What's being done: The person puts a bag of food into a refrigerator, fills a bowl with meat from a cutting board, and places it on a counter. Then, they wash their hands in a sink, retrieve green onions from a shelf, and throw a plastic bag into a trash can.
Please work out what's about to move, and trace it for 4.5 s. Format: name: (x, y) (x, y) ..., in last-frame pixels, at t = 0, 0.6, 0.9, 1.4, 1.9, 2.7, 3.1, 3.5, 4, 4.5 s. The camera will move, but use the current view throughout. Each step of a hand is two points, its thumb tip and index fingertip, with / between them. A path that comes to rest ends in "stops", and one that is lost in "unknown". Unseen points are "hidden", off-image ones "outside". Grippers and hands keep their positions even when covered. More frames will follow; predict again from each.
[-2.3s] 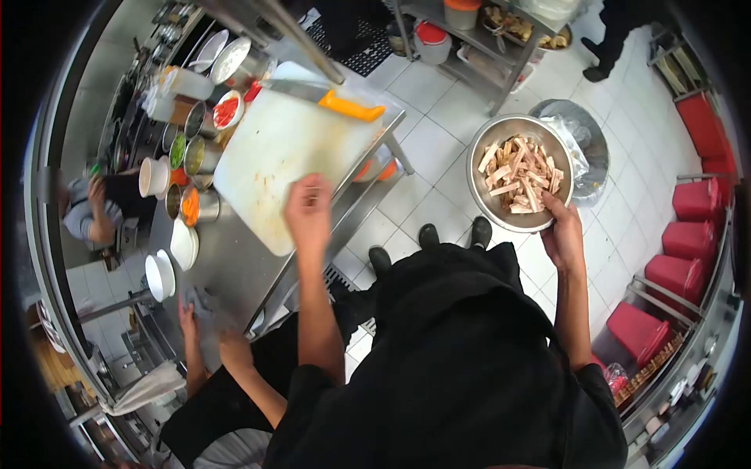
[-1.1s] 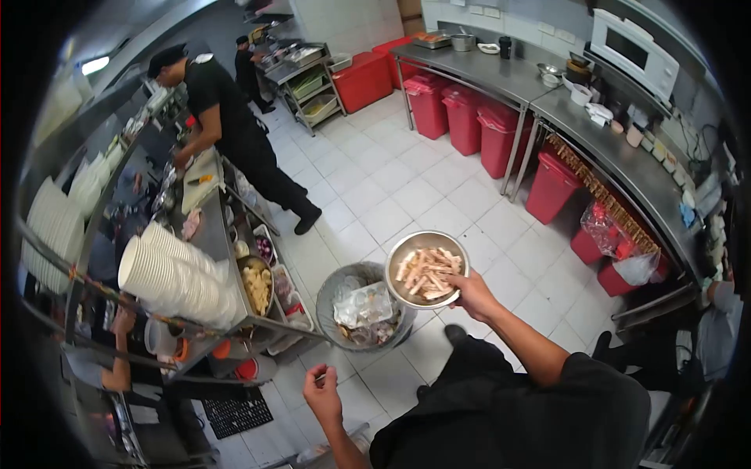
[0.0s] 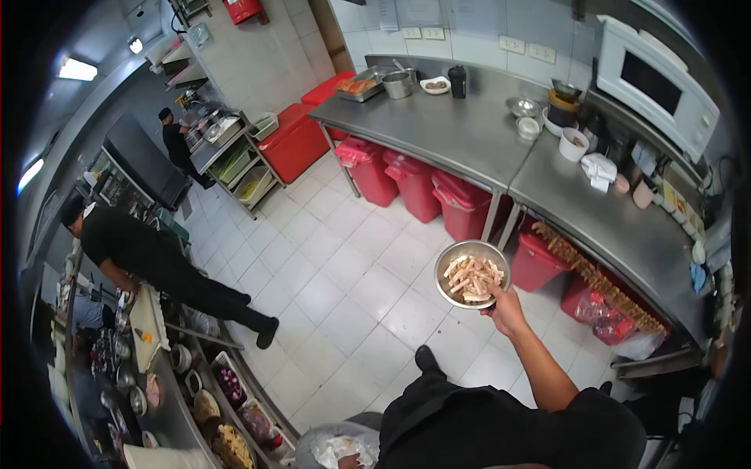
steel bowl of sliced meat strips: (472, 274) (465, 181) (435, 132) (396, 84) (392, 73) stops
left hand: (362, 444)/(361, 446) (347, 233)/(342, 234) (336, 284)/(332, 289) (327, 293)/(327, 299) (293, 205)/(290, 210) (307, 227)/(306, 238) (371, 275)/(376, 285) (379, 282)/(385, 288) (307, 245)/(309, 256) (289, 239)/(291, 243)
right hand: (490, 285)/(487, 279) (477, 182)/(476, 181) (442, 125)/(441, 128) (396, 82)/(396, 84) (381, 93)/(382, 97) (298, 112)/(297, 116) (278, 154)/(276, 158) (262, 171)/(262, 177) (263, 148)/(262, 152) (255, 124)/(255, 126)

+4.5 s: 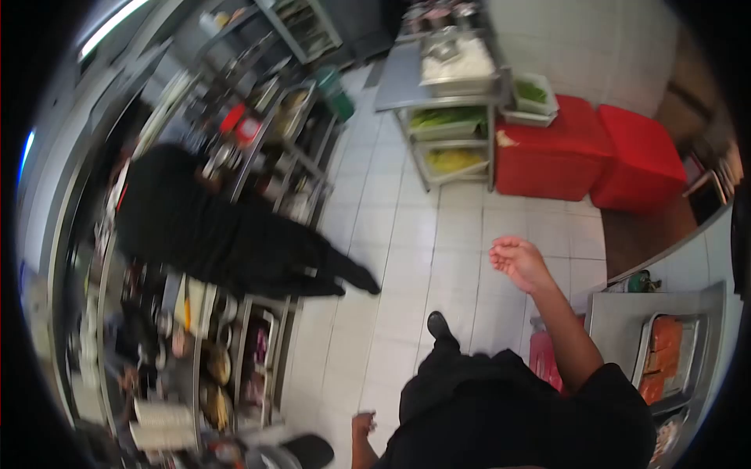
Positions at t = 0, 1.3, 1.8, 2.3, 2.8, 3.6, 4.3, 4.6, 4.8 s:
left hand: (374, 413)/(373, 413) (360, 144)/(356, 147) (331, 159)/(329, 164) (309, 136)/(307, 140) (313, 106)/(313, 108) (362, 42)/(362, 43) (400, 8)/(402, 8) (401, 3)/(403, 4) (397, 7)/(398, 8)
right hand: (499, 246)/(496, 243) (426, 90)/(424, 93) (358, 85)/(359, 88) (363, 69)/(366, 72) (355, 40)/(356, 43) (382, 25)/(384, 28) (397, 21)/(399, 23) (396, 11)/(400, 13) (401, 5)/(406, 6)

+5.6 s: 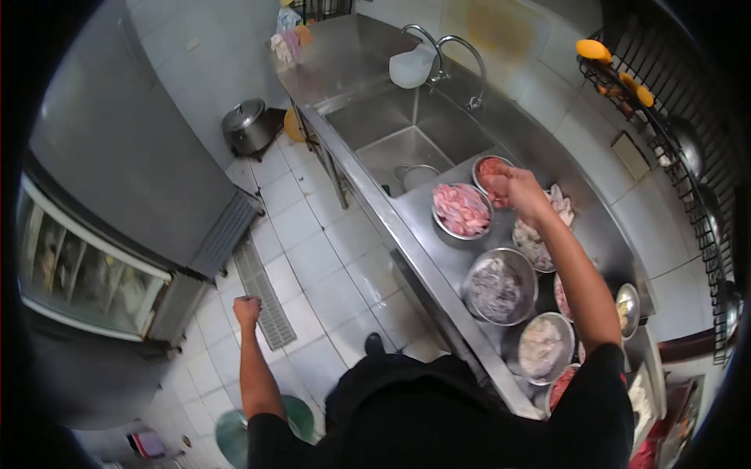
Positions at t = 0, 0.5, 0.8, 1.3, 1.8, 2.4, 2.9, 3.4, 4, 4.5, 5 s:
left hand: (254, 299)/(256, 300) (315, 141)/(315, 141) (347, 115)/(347, 116) (418, 126)/(419, 127) (424, 114)/(427, 116) (392, 124)/(395, 123) (375, 136)/(380, 133) (285, 167)/(291, 171) (369, 348)/(375, 343) (396, 385)/(396, 383) outside
right hand: (490, 181)/(487, 173) (458, 104)/(464, 108) (429, 113)/(431, 117) (411, 94)/(414, 100) (413, 84)/(418, 83) (467, 103)/(470, 103) (462, 113)/(464, 116) (360, 414)/(378, 419) (315, 457)/(318, 455) outside outside

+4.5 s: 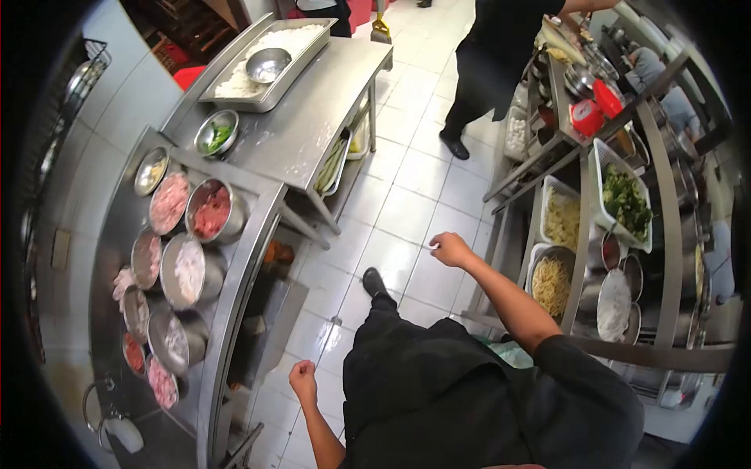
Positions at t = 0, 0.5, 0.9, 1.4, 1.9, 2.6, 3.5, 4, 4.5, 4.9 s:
left hand: (310, 363)/(309, 363) (333, 180)/(332, 178) (366, 143)/(363, 147) (386, 135)/(384, 141) (388, 135)/(386, 140) (388, 138)/(386, 143) (383, 105)/(379, 126) (378, 104)/(371, 112) (381, 115)/(380, 117) (374, 111)/(378, 116)
right hand: (434, 252)/(433, 246) (432, 188)/(434, 187) (379, 127)/(381, 118) (346, 109)/(344, 103) (346, 108)/(345, 104) (344, 99)/(345, 97) (362, 114)/(362, 115) (358, 110)/(364, 117) (377, 115)/(361, 115) (374, 120)/(362, 126)

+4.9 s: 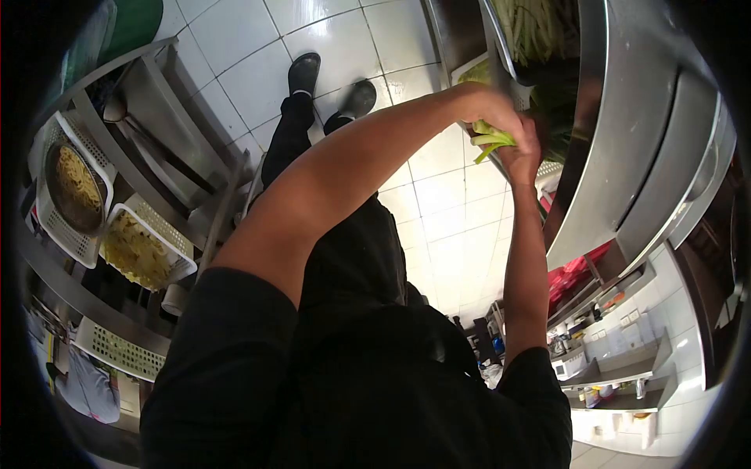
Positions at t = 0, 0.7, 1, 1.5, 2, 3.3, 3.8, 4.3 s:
bunch of green onions: (505, 134) (496, 91) (479, 101) (470, 122) (453, 129) (430, 118) (397, 107) (524, 198)
left hand: (525, 150)/(506, 145) (524, 94)/(518, 81) (467, 59)/(462, 50) (477, 89)/(483, 72) (463, 96)/(464, 89) (431, 70)/(432, 63) (380, 53)/(382, 34) (543, 246)/(568, 196)
right hand: (498, 136)/(513, 112) (493, 115)/(517, 91) (546, 114)/(551, 110) (516, 106)/(524, 96) (543, 124)/(551, 120) (546, 97)/(543, 99) (546, 124)/(550, 130) (548, 294)/(570, 292)

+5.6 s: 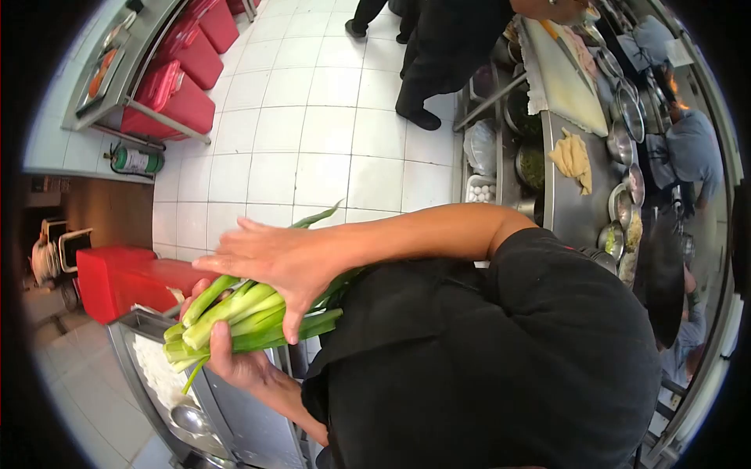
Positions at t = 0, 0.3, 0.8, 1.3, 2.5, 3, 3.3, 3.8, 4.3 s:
bunch of green onions: (252, 314) (182, 224) (156, 41) outside outside outside outside outside hidden
left hand: (214, 322)/(189, 292) (142, 218)/(147, 206) (162, 27)/(159, 25) outside unknown
right hand: (287, 333)/(201, 267) (201, 243)/(165, 200) (149, 62)/(163, 32) outside outside outside outside outside outside

